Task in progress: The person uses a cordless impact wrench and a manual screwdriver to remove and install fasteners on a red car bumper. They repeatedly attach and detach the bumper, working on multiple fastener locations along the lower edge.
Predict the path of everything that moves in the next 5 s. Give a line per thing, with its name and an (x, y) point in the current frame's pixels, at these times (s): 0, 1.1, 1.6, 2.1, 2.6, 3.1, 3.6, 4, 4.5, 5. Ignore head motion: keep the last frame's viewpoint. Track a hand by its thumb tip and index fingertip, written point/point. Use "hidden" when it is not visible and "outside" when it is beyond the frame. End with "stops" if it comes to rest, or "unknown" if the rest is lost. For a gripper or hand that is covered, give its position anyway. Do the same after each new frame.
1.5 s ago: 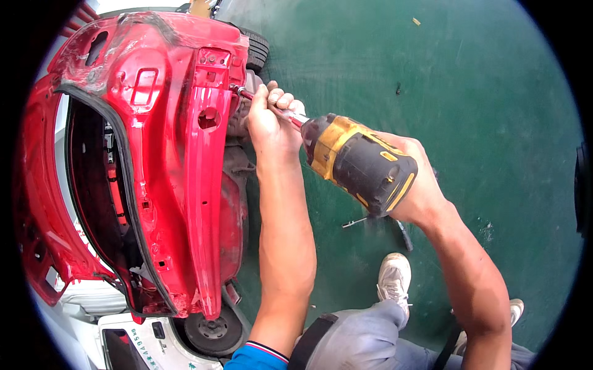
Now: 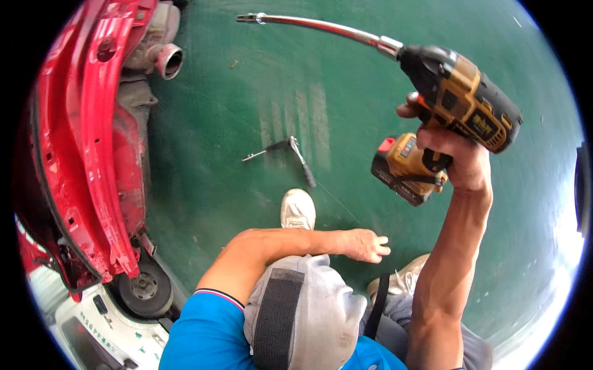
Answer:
yellow and black cordless impact wrench with extension bar: (451, 104) (154, 284) (164, 352) (141, 348) (205, 266) (240, 218) (223, 245) stops
red metal bumper beam: (100, 143) (100, 143) (100, 143) (100, 143) (100, 143) (100, 143) (100, 143) (66, 159) (68, 182) (86, 181)
left hand: (372, 258)/(370, 255) (251, 349)/(256, 338) (299, 341)/(304, 336) (250, 346)/(257, 342) outside (212, 345)/(223, 343) (226, 281)/(225, 274) (98, 276)/(94, 274) (92, 271)/(93, 271) (90, 272)/(92, 274)
right hand: (432, 138)/(424, 89) (260, 307)/(197, 234) (202, 358)/(189, 319) (165, 361)/(164, 341) (228, 284)/(234, 270) (269, 235)/(277, 216) (87, 308)/(81, 295) (63, 277)/(57, 258) (63, 270)/(58, 249) (67, 272)/(60, 253)

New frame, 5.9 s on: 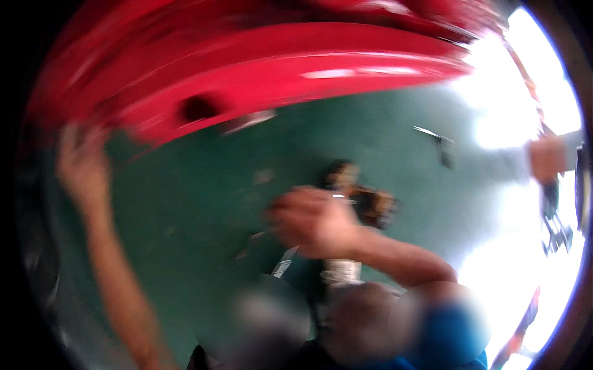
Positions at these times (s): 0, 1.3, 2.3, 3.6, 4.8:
black-handled screwdriver with ratchet attached: (442, 142) (442, 142) (423, 161) (346, 214) (204, 159)
red metal bumper beam: (269, 79) (260, 53) (304, 57) (304, 57) (289, 57)
small chrome socket: (433, 130) (433, 130) (399, 142) hidden (210, 270)
left hand: (92, 128)/(90, 125) (71, 129)/(73, 125) (392, 177)/(406, 140) (308, 244)/(291, 242) (99, 99)/(88, 101)
right hand: (290, 226)/(278, 216) (421, 185)/(422, 181) (430, 166)/(426, 160) (348, 228)/(341, 216) (197, 169)/(205, 157)

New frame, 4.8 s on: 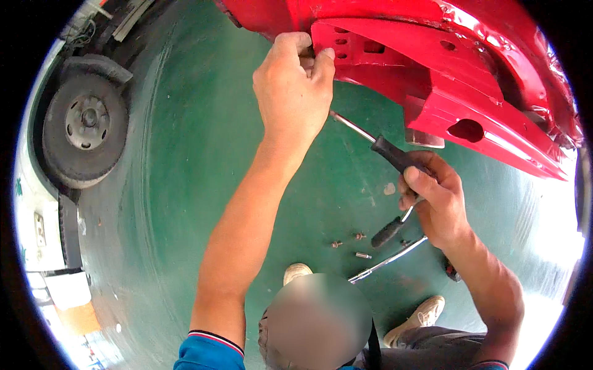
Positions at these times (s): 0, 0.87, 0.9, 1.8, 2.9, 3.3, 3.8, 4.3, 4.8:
black-handled screwdriver with ratchet attached: (400, 162) (371, 116) (371, 116) (384, 130) (369, 108) (358, 104) (347, 95) (338, 94) (324, 96)
red metal bumper beam: (459, 106) (448, 110) (447, 111) (451, 107) (451, 115) (453, 117) (455, 120) (459, 127) (453, 118)
left hand: (333, 51)/(313, 43) (326, 56)/(315, 61) (328, 60)/(316, 65) (332, 58)/(333, 48) (331, 64)/(335, 58) (328, 63)/(328, 61) (327, 67)/(314, 66) (327, 69)/(309, 67) (313, 64)/(295, 57)
right hand: (411, 170)/(403, 161) (388, 123)/(372, 119) (387, 123)/(371, 119) (404, 139)/(384, 131) (382, 119)/(367, 115) (363, 114)/(345, 117) (354, 102)/(323, 96) (329, 105)/(317, 97) (304, 100)/(297, 99)

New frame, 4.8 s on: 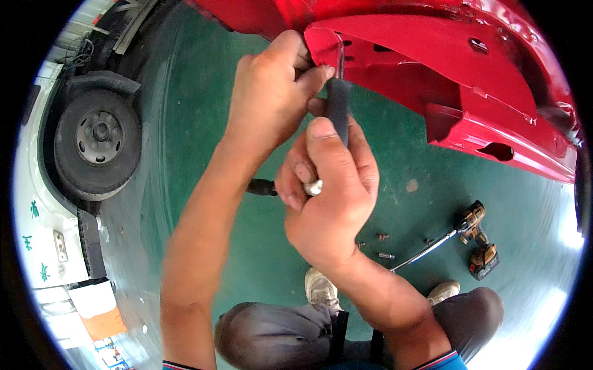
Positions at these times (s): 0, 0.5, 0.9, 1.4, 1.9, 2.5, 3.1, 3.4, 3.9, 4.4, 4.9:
black-handled screwdriver with ratchet attached: (337, 113) (336, 127) (372, 195) (398, 188) (421, 180) stops
red metal bumper beam: (477, 113) (476, 117) (484, 128) (490, 109) (497, 108) (494, 101) (498, 94) (497, 97) (496, 95) (485, 92) (486, 99)
left hand: (323, 67)/(302, 61) (322, 89)/(325, 65) (344, 75)/(345, 78) (344, 48)/(342, 54) (344, 41)/(333, 49) (345, 49)/(339, 59) (342, 42)/(335, 56) (345, 48)/(338, 61) (342, 43)/(335, 55) (344, 49)/(333, 62) (343, 50)/(363, 74)
right hand: (315, 117)/(308, 114) (294, 144)/(306, 131) (362, 222)/(357, 199) (392, 196)/(396, 193) (407, 203)/(411, 157) (490, 139)/(501, 57) (497, 135)/(510, 48) (496, 137)/(509, 59) (497, 143)/(510, 58) (479, 125)/(490, 48) (477, 127)/(502, 52)

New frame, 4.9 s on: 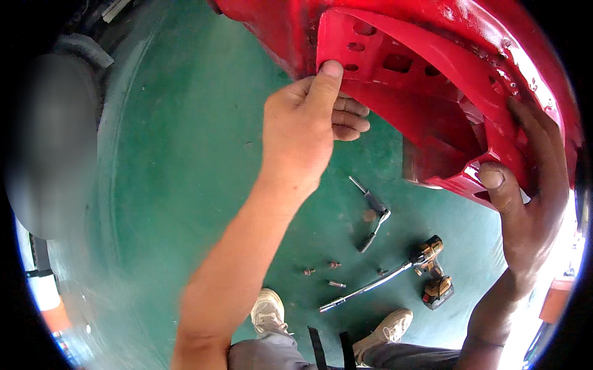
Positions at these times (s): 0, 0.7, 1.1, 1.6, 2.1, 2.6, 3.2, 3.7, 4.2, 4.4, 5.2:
yellow and black cordless impact wrench with extension bar: (429, 260) (429, 260) (432, 259) (430, 261) (428, 257) (425, 301) (434, 323) (428, 328) (429, 328) (430, 326) (422, 343)
flanged bolt: (309, 271) (309, 271) (309, 271) (309, 271) (309, 271) (304, 264) (295, 229) (302, 223) (312, 215) (329, 199) (357, 55)
left hand: (340, 58)/(352, 92) (326, 214)/(322, 209) (332, 264)/(337, 252) (330, 305)/(330, 295) (328, 309)/(326, 300) (303, 272)/(306, 260) (287, 231)/(294, 224) (292, 220)/(303, 218) (304, 211)/(314, 211) (315, 196)/(331, 195) (352, 75)/(363, 68)
right hand: (481, 179)/(517, 104) (463, 289)/(466, 282) (409, 263)/(410, 255) (406, 274)/(404, 267) (425, 268)/(435, 258) (418, 321)/(423, 304) (417, 335)/(420, 316) (409, 340)/(411, 324) (407, 338)/(409, 327) (408, 339)/(410, 319) (379, 337)/(390, 304)

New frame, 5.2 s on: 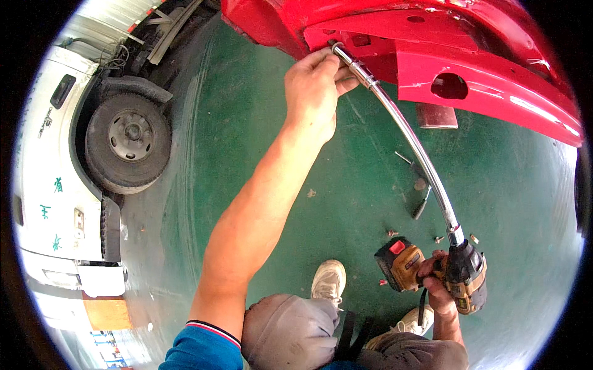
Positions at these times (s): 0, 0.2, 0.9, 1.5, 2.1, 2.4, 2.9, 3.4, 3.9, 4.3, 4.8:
yellow and black cordless impact wrench with extension bar: (461, 275) (463, 278) (457, 306) (382, 314) (369, 318) (366, 314) (370, 313) (365, 312) (371, 311) stops
left hand: (335, 56)/(346, 51) (334, 60)/(334, 56) (325, 54)/(315, 57) (320, 54)/(315, 54) (321, 53)/(317, 55) stops
right hand: (425, 284)/(435, 252) (421, 287)/(436, 255) (426, 304)/(441, 281) (365, 300)/(381, 283) (352, 310)/(360, 295) (355, 304)/(364, 296) (359, 301)/(370, 287) (365, 297)/(373, 287) (366, 302)/(378, 290) (369, 305)/(375, 299) (373, 307)/(377, 295)

